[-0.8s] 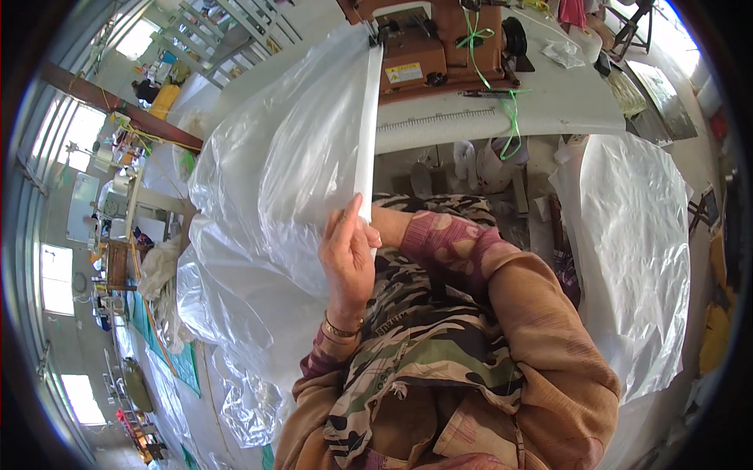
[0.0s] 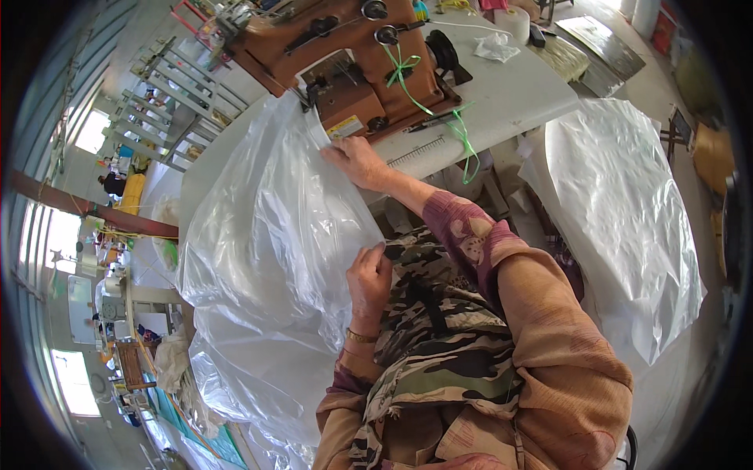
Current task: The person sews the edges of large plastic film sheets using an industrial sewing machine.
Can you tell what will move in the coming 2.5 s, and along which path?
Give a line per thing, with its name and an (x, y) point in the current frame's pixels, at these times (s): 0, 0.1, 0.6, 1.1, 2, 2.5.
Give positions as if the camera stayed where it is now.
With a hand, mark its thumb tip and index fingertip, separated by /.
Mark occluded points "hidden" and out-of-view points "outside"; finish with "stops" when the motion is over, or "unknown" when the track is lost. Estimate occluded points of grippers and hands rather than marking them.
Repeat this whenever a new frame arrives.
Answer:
large translucent plastic sheet: (271, 247) (270, 243) (262, 229) (266, 243) (264, 255) (260, 254)
left hand: (384, 258)/(384, 244) (375, 248)/(374, 234) (329, 173)/(330, 163) (272, 189)/(260, 177) (271, 213)/(256, 207) (269, 212)/(254, 205)
right hand: (324, 154)/(334, 158) (324, 156)/(334, 159) (324, 152)/(335, 163) (332, 138)/(334, 151) (347, 274)/(347, 272) (307, 259)/(293, 250)

